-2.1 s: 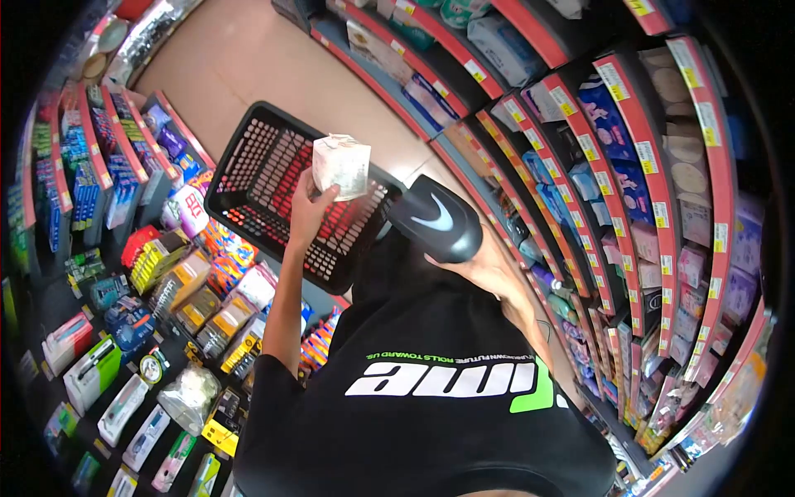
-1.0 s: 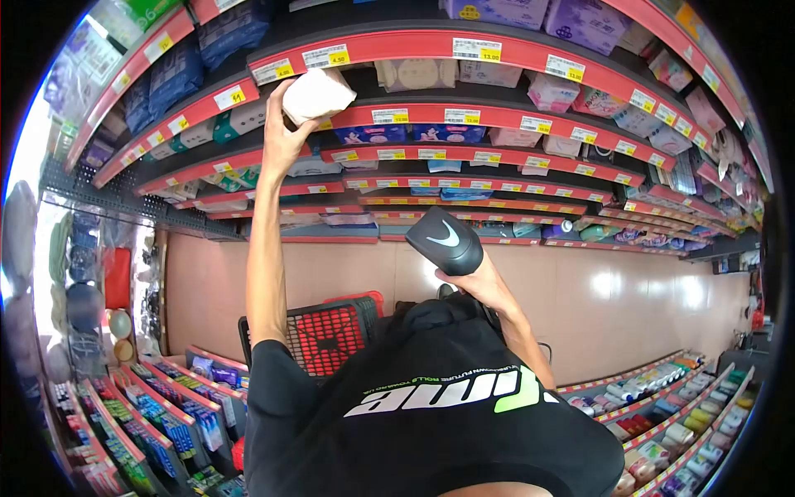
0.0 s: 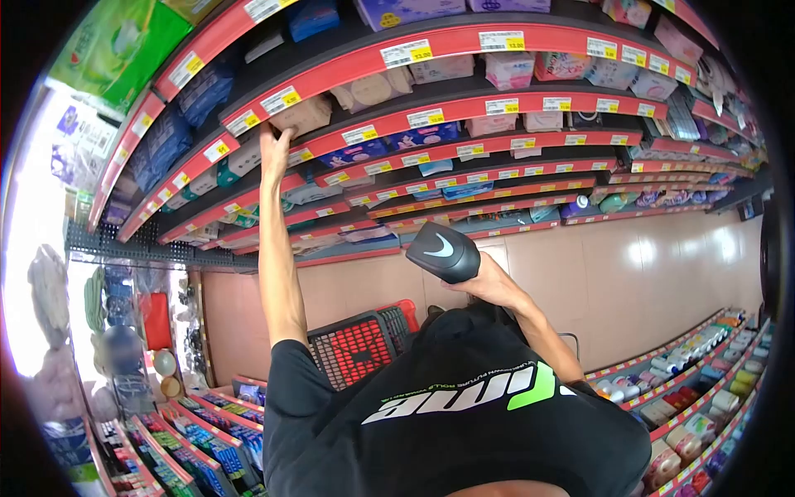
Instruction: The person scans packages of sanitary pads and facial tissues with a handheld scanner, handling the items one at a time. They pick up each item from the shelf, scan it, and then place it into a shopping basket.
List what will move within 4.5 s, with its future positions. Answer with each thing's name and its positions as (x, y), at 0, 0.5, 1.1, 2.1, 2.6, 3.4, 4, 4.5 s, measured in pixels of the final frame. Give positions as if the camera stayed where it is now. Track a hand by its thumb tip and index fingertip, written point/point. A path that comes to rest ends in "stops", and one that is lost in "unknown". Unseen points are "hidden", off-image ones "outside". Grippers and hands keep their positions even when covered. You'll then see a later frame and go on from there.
black handheld barcode scanner: (443, 252) (463, 239) (465, 236) (385, 270) (345, 294) (365, 315) (384, 317) (408, 295)
blue sanitary pad pack: (354, 153) (354, 153) (354, 161) (312, 277) (331, 306) (331, 359) (382, 339) (382, 339)
left hand: (293, 129)/(276, 105) (332, 164)/(305, 160) (341, 183)/(321, 166) (305, 310)/(316, 293) (314, 338)/(328, 313) (339, 373)/(340, 368) (366, 349)/(361, 345) (350, 176)/(339, 158)
right hand: (447, 289)/(444, 259) (464, 273)/(464, 250) (468, 269)/(470, 249) (397, 302)/(383, 263) (357, 328)/(346, 296) (373, 339)/(376, 326) (389, 341)/(390, 322) (413, 328)/(414, 313)

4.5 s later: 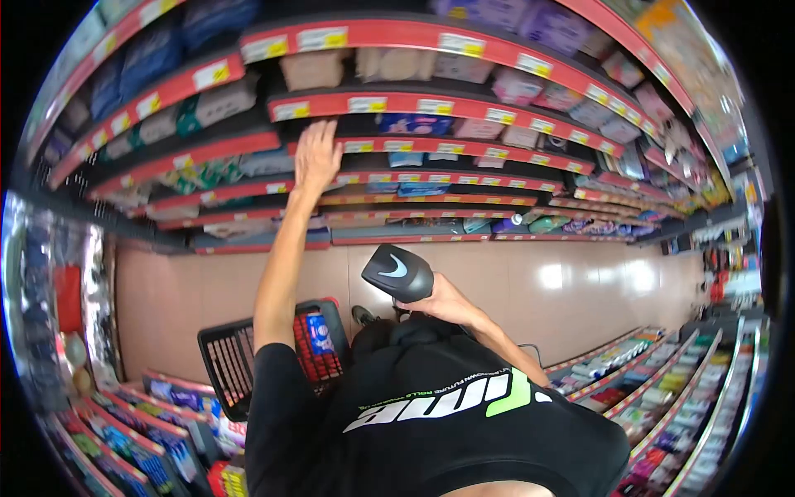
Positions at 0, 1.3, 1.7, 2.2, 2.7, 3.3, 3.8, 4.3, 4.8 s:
black handheld barcode scanner: (397, 272) (448, 251) (448, 239) (395, 252) (349, 273) (348, 323) (392, 286) (480, 274) (470, 267)
blue sanitary pad pack: hidden (355, 131) (351, 186) (323, 276) (312, 303) (319, 364) stops
left hand: (338, 146)/(332, 124) (332, 154)/(336, 134) (321, 215)/(303, 197) (290, 284)/(305, 269) (283, 316)/(290, 304) (316, 371)/(312, 375) (311, 216)/(304, 203) (407, 133)/(397, 110) (396, 147)/(396, 123)
right hand: (403, 307)/(401, 292) (449, 286)/(447, 268) (446, 274)/(443, 254) (409, 285)/(391, 239) (366, 309)/(348, 281) (360, 342)/(351, 324) (398, 314)/(398, 303) (475, 303)/(473, 288) (469, 298)/(467, 286)

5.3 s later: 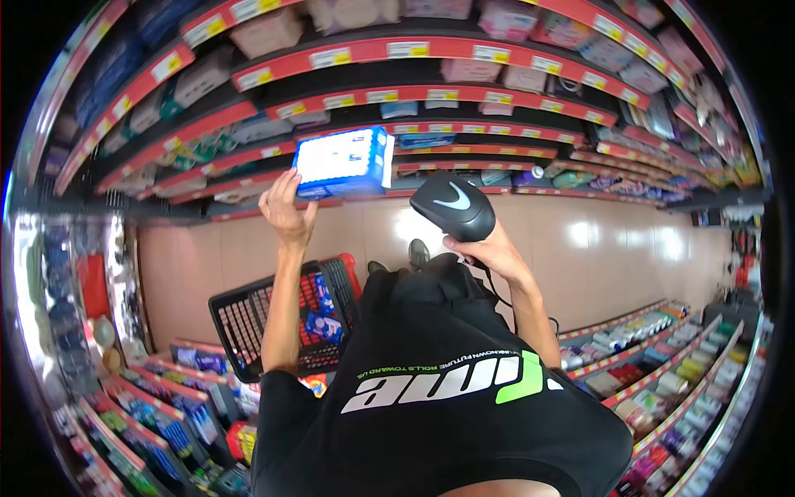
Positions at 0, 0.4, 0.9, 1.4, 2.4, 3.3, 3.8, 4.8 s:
black handheld barcode scanner: (453, 206) (351, 230) (292, 232) (271, 272) (383, 219) (514, 206) (502, 178) (500, 171)
blue sanitary pad pack: (343, 163) (250, 230) (270, 268) (257, 295) (330, 307) stops
blue sanitary pad pack: hidden hidden hidden hidden hidden hidden (393, 77) (375, 95)
left hand: (315, 190)/(299, 175) (251, 268)/(267, 251) (254, 311)/(268, 279) (268, 331)/(264, 295) (296, 288)/(289, 284) (405, 63)/(395, 35) (402, 81)/(372, 48) (379, 109)/(347, 79)
right hand: (445, 242)/(448, 220) (364, 271)/(356, 233) (310, 279)/(300, 245) (282, 313)/(276, 289) (389, 247)/(386, 224) (500, 220)/(503, 212) (492, 197)/(497, 189) (485, 193)/(491, 181)

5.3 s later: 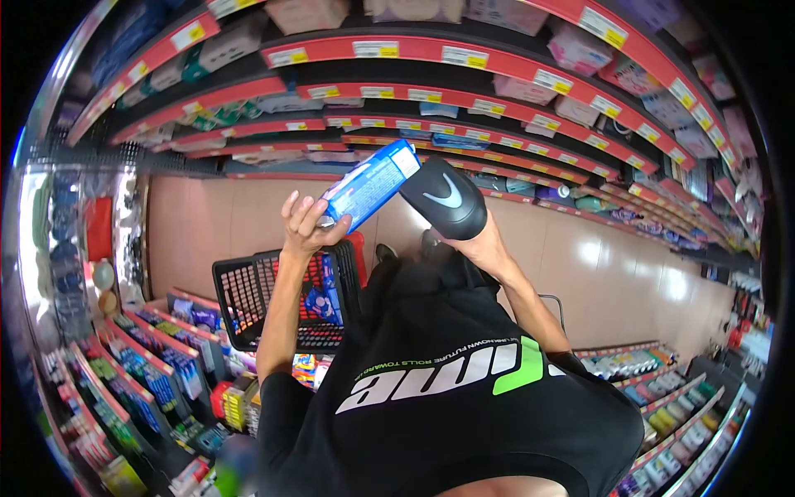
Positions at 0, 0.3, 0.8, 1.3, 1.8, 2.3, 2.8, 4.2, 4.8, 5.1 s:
black handheld barcode scanner: (445, 199) (410, 221) (355, 277) (383, 284) (533, 293) (585, 284) (571, 274) (576, 262) (512, 259) (431, 288)
blue sanitary pad pack: (370, 185) (332, 221) (283, 284) stops
pale pink sanitary pad pack: (523, 89) (523, 89) (523, 89) (523, 89) (523, 89) (523, 89) (527, 90) (512, 222) (331, 274) (316, 315)
left hand: (339, 210)/(347, 218) (295, 245)/(297, 254) (288, 298)/(266, 307) (303, 266)/(295, 264) (514, 113)/(486, 83) (540, 98)/(521, 76) (520, 99)/(487, 92) (486, 227)/(506, 242) (349, 286)/(318, 293) (322, 316)/(322, 326)
right hand: (439, 233)/(441, 205) (415, 258)/(408, 204) (365, 306)/(358, 282) (388, 311)/(388, 289) (520, 320)/(529, 291) (575, 309)/(580, 285) (563, 302)/(567, 274) (570, 293)/(571, 266) (514, 294)/(507, 267) (452, 312)/(438, 290)

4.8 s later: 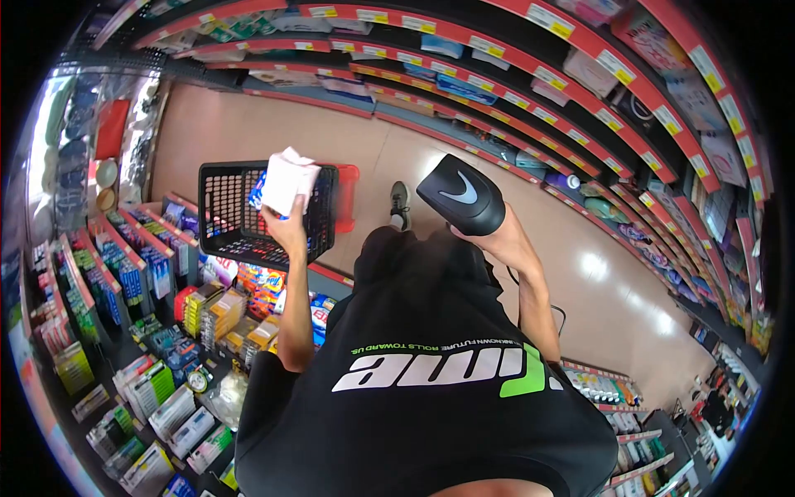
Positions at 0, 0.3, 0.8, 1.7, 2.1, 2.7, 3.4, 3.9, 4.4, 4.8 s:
black handheld barcode scanner: (461, 195) (365, 207) (351, 178) (559, 178) (570, 184) (570, 174) (586, 173) (572, 140) (522, 97) (499, 73)
pale pink sanitary pad pack: (288, 181) (280, 229) (276, 195) stops
pale pink sanitary pad pack: hidden hidden hidden hidden hidden (531, 41) (528, 63) (498, 83) (458, 67) (437, 54)
left hand: (301, 196)/(273, 198) (283, 230)/(283, 242) (279, 187)/(262, 189) (525, 13)/(522, 0) (505, 13)/(503, 4) (524, 37)/(518, 27) (503, 70)/(511, 29) (473, 100)/(475, 59) (428, 79)/(437, 72) (406, 73)/(414, 54)
right hand: (453, 235)/(456, 204) (381, 238)/(374, 211) (357, 209)/(359, 186) (539, 208)/(553, 185) (555, 213)/(564, 192) (556, 207)/(563, 190) (571, 204)/(578, 182) (560, 166)/(569, 137) (508, 126)/(516, 99) (489, 102)/(494, 93)

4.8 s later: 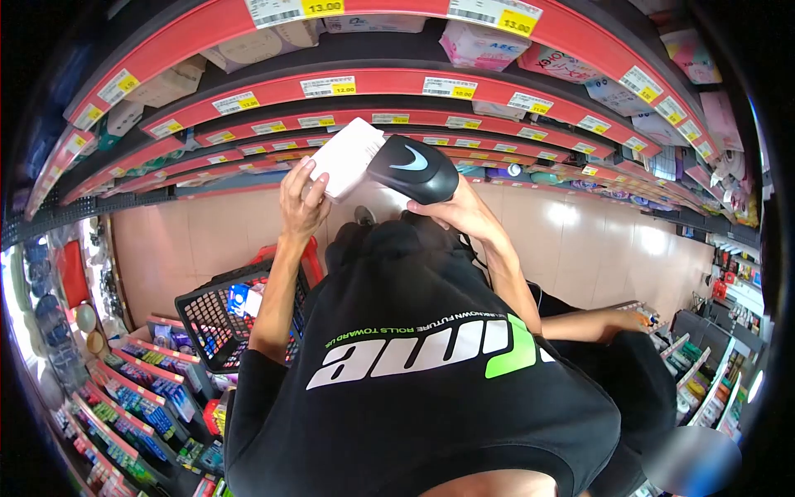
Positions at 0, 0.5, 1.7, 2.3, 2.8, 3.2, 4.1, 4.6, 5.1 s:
black handheld barcode scanner: (414, 169) (408, 159) (387, 145) (379, 156) (316, 226) (295, 254) (487, 245) (560, 269) (560, 268)
pale pink sanitary pad pack: (347, 158) (335, 165) (330, 190) (329, 196) (252, 301) (265, 292) (304, 329) hidden hidden
left hand: (325, 185)/(326, 176) (337, 189)/(313, 166) (326, 186)/(336, 168) (321, 198)/(327, 178) (250, 319)/(267, 313) (263, 304)/(273, 308) (471, 120)/(456, 96) (526, 112)/(503, 82) (503, 121)/(489, 91)
right hand: (414, 209)/(416, 191) (407, 196)/(410, 174) (382, 190)/(391, 150) (379, 203)/(387, 165) (330, 253)/(320, 223) (313, 272)/(302, 252) (483, 282)/(485, 252) (551, 296)/(556, 281) (554, 295)/(555, 278)

